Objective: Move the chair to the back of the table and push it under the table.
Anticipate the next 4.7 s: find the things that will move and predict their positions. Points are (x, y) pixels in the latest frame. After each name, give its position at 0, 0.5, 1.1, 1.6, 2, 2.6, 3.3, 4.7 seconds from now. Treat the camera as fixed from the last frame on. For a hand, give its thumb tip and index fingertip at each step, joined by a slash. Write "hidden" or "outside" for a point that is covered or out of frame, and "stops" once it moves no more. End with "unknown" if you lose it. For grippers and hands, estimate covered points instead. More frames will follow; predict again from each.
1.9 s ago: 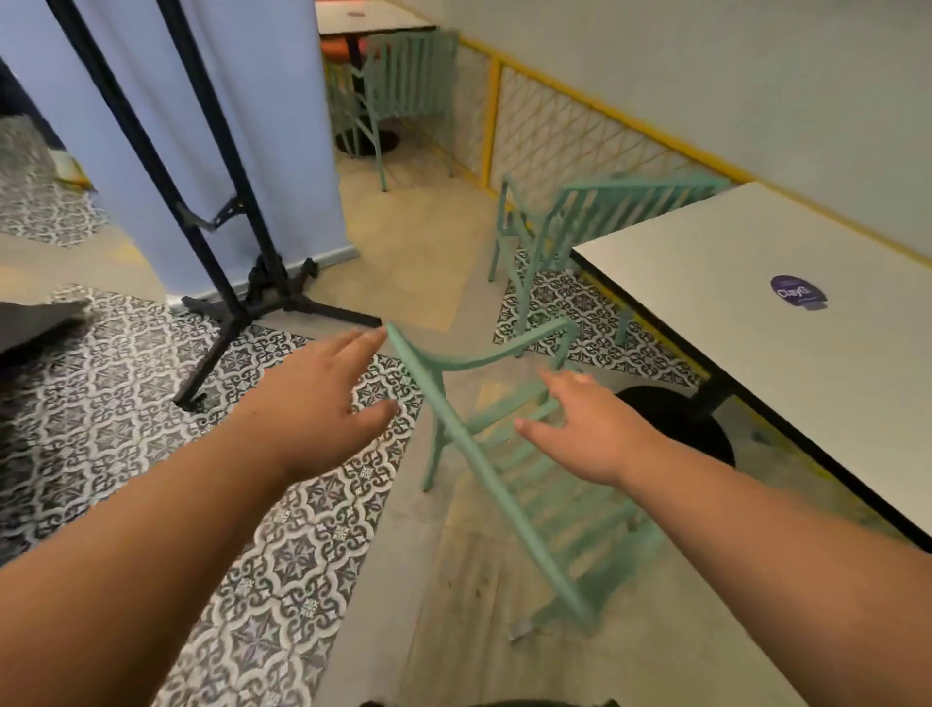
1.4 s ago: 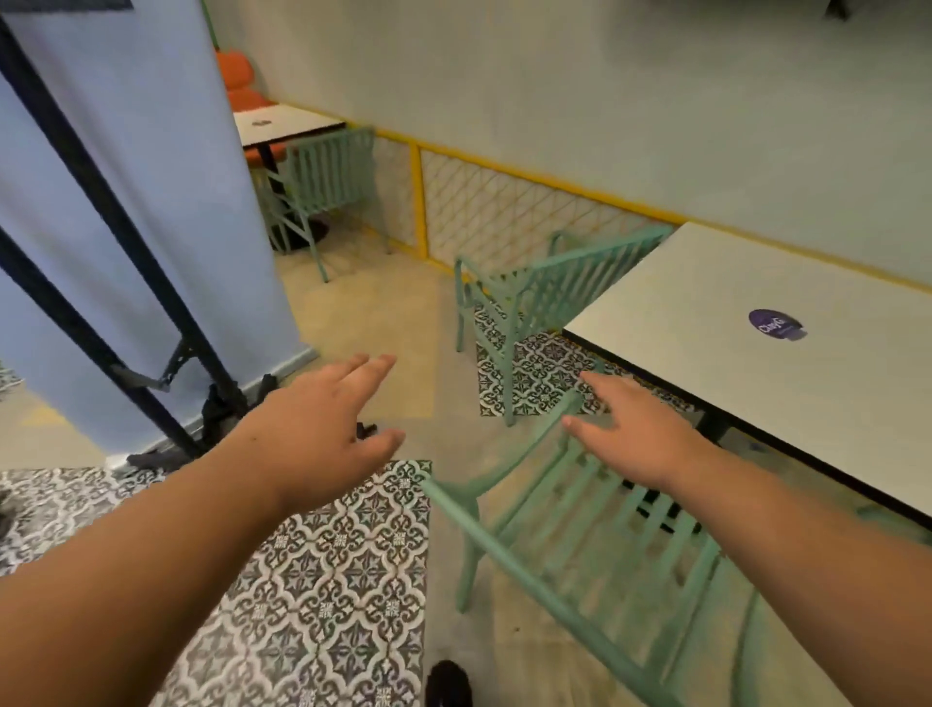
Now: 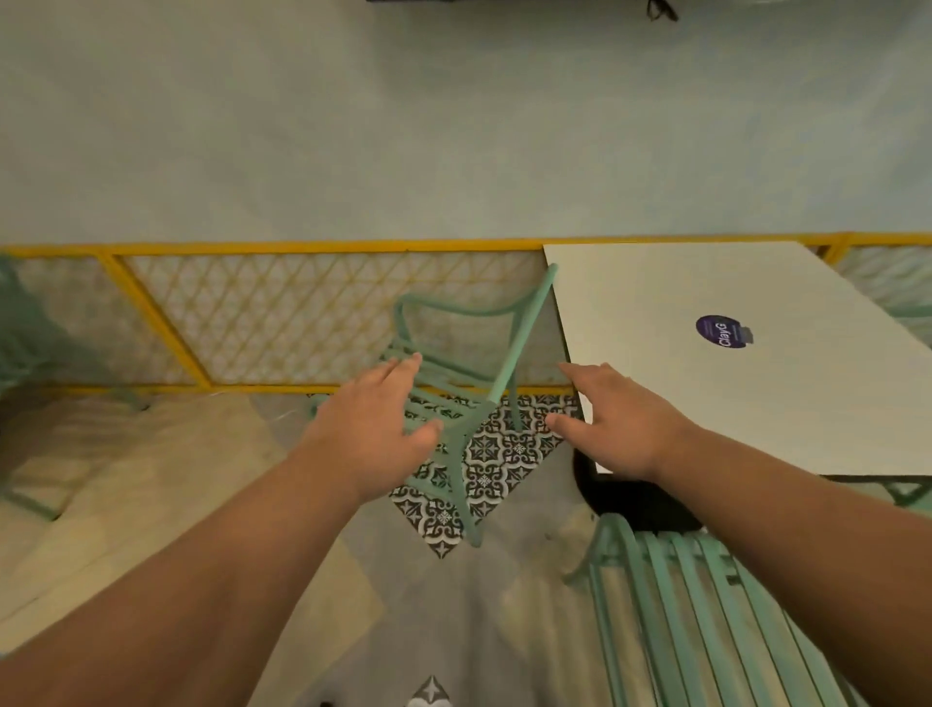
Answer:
green slatted armchair: (463, 391) (463, 391) (461, 382) (456, 384) (444, 390) (426, 403) (435, 406) (431, 417)
left hand: (440, 415)/(417, 346) (459, 320)/(444, 283) (511, 392)/(505, 347) (481, 406)/(484, 359) (441, 421)/(449, 378) (395, 436)/(403, 397) (450, 405)/(410, 366) (404, 427)/(390, 382)
right hand: (546, 414)/(553, 364) (505, 329)/(519, 306) (527, 357)/(518, 322) (504, 369)/(505, 353) (476, 391)/(488, 376) (434, 414)/(454, 399) (492, 354)/(508, 334) (470, 388)/(496, 370)

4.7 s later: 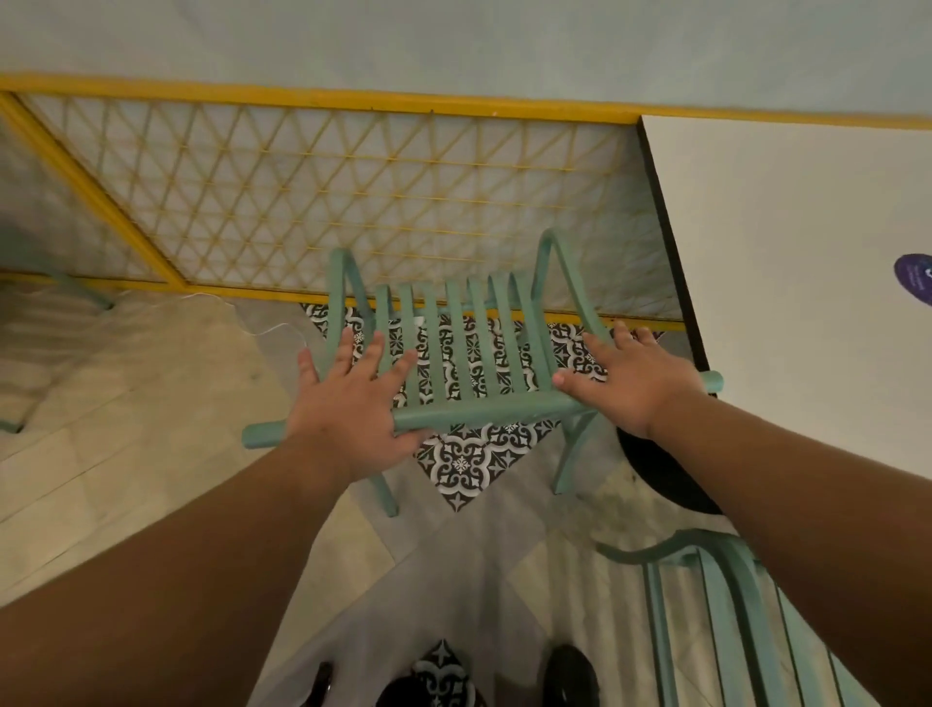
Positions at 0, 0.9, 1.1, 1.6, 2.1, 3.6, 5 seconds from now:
green slatted armchair: (463, 372) (455, 380) (461, 379) (465, 382) (451, 379) (409, 347) (403, 368)
left hand: (435, 423)/(411, 340) (365, 422)/(362, 343) (374, 421)/(357, 351) (429, 391)/(409, 419) (394, 389)/(375, 424) (313, 315)/(303, 345) (370, 406)/(338, 422)
right hand: (554, 373)/(584, 327) (498, 427)/(527, 378) (500, 422)/(529, 383) (530, 434)/(542, 435) (522, 429)/(563, 458) (398, 381)/(429, 422) (383, 442)/(385, 469)

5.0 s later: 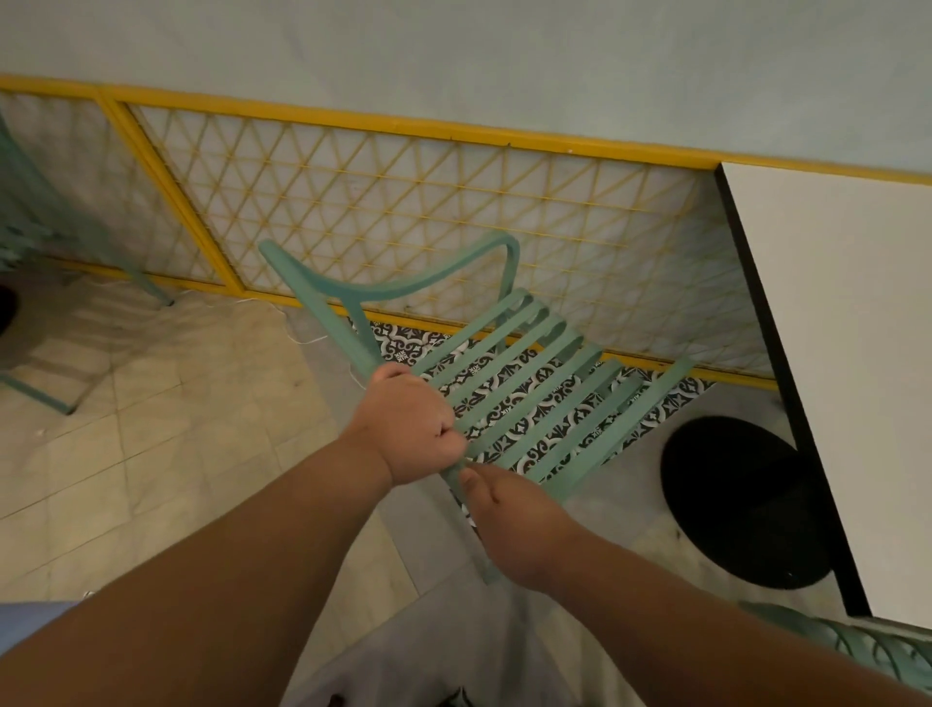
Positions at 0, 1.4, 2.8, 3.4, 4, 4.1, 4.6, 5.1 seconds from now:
green slatted armchair: (488, 391) (456, 400) (487, 408) (506, 399) (517, 389) (502, 390) stops
left hand: (452, 427)/(414, 439) (388, 359)/(369, 339) (397, 344)/(410, 314) (419, 303)/(434, 277) (414, 287)/(409, 261) (394, 295)/(385, 260) (335, 90)/(353, 11) (374, 101)/(408, 45)
right hand: (464, 466)/(459, 495) (508, 462)/(507, 457) (505, 510)/(501, 490) (505, 483)/(498, 453) (509, 458)/(539, 434) (505, 423)/(549, 395) (423, 144)/(511, 118) (416, 88)/(513, 81)

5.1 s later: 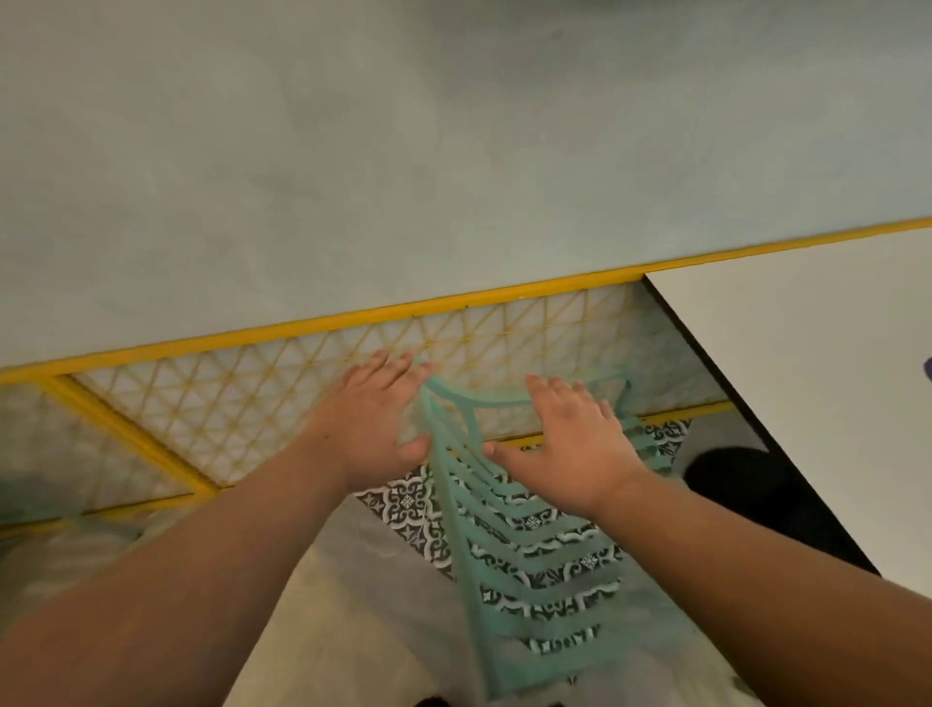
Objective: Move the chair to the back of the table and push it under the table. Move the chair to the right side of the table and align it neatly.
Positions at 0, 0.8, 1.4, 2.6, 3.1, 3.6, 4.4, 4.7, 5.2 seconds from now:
green slatted armchair: (539, 539) (539, 539) (551, 512) (594, 490) (624, 471) (639, 461) (644, 456) (639, 458) (687, 517)
left hand: (429, 434)/(427, 357) (455, 412)/(492, 361) (432, 427)/(470, 410) (474, 398)/(470, 379) (512, 383)/(515, 375) (532, 372)/(547, 366) (540, 363)/(546, 358) (536, 363)/(566, 337) (543, 287)/(589, 245)
right hand: (482, 439)/(531, 368) (496, 465)/(595, 444) (434, 506)/(504, 541) (502, 474)/(498, 507) (526, 444)/(530, 484) (544, 433)/(554, 473) (547, 423)/(564, 465) (547, 423)/(572, 455) (581, 384)/(694, 408)

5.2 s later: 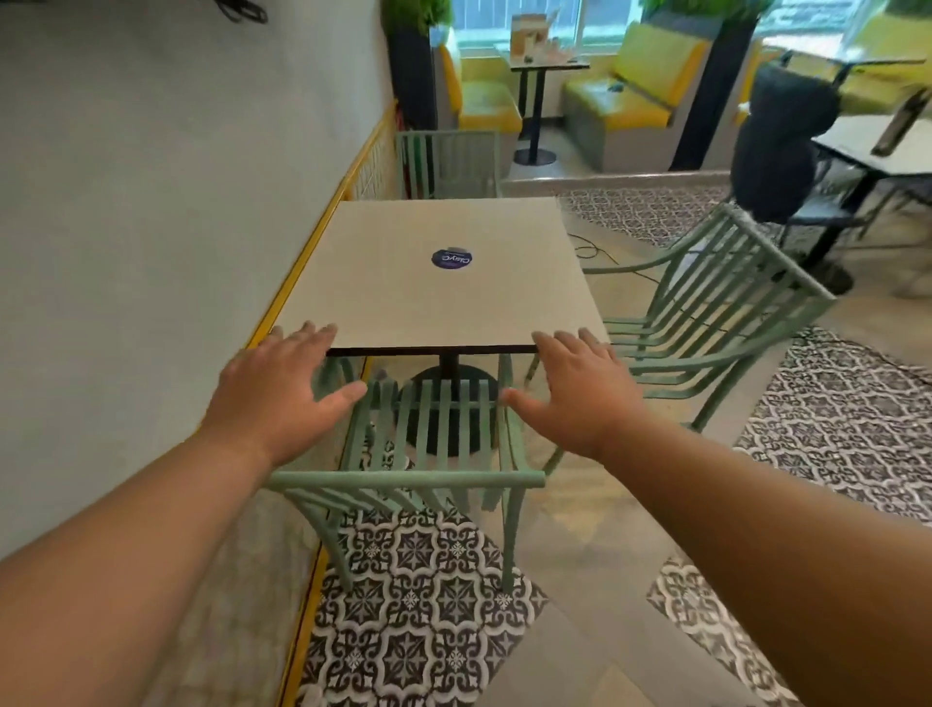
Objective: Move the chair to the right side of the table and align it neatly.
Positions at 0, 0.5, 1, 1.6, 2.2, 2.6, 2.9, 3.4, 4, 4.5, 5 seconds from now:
green slatted armchair: (684, 332) (684, 332) (684, 332) (684, 332) (684, 332) (684, 332) (684, 332) (684, 332) (684, 332) (677, 312) (679, 300)
left hand: (364, 378)/(331, 321) (513, 365)/(484, 298) (731, 318)/(693, 271) (769, 238)/(739, 215) (832, 207)/(788, 193) (788, 195)/(745, 186) (797, 173)/(751, 166) (787, 201)/(746, 199) (787, 219)/(751, 248) (792, 239)/(785, 277) (784, 240)/(779, 275)
right hand: (502, 384)/(536, 328) (648, 398)/(681, 340) (861, 348)/(867, 321) (847, 259)/(859, 253) (889, 229)/(878, 215) (845, 203)/(829, 186) (851, 182)/(817, 179) (810, 185)/(770, 181) (758, 205)/(719, 211) (767, 216)/(737, 230) (760, 213)/(728, 230)

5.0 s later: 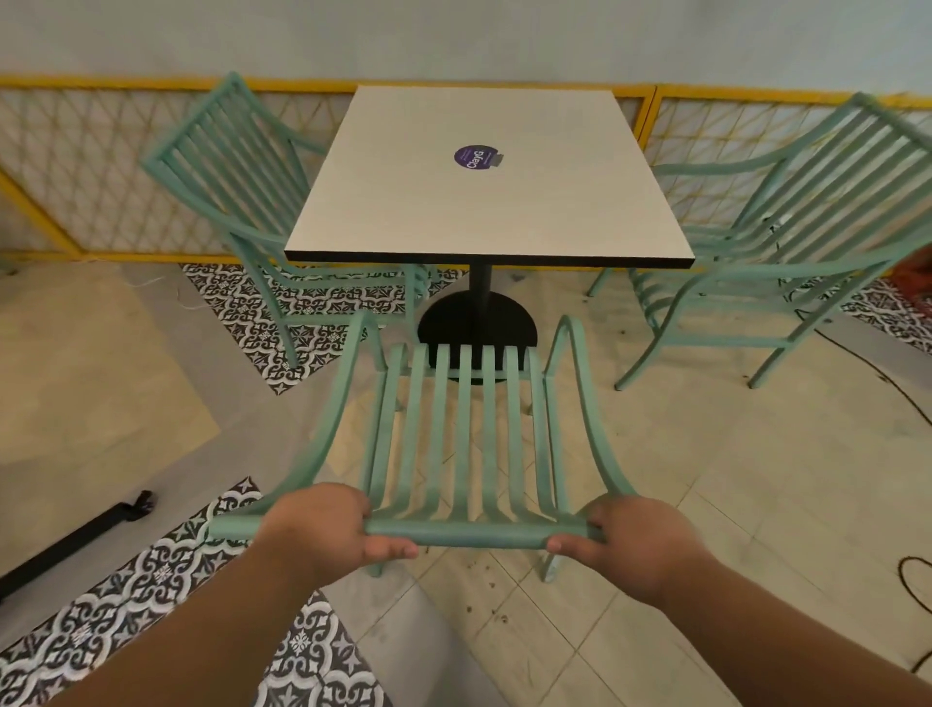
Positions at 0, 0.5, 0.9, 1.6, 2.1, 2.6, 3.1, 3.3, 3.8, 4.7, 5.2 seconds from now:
green slatted armchair: (459, 455) (470, 427) (480, 404) (477, 364) (478, 345) (483, 346) (488, 350) (488, 350) (488, 350) (488, 350) hidden
left hand: (420, 556)/(358, 538) (450, 494)/(385, 488) (465, 455)/(423, 405) (454, 402)/(392, 407) (458, 382)/(397, 389) (461, 373)/(418, 334) (498, 216)/(442, 100) (487, 66)/outside (724, 103)/outside outside outside
right hand: (549, 546)/(590, 539) (565, 495)/(612, 501) (565, 458)/(618, 471) (545, 399)/(603, 421) (544, 378)/(602, 398) (544, 367)/(587, 359) (626, 246)/(675, 174) (702, 112)/(767, 24) outside outside outside

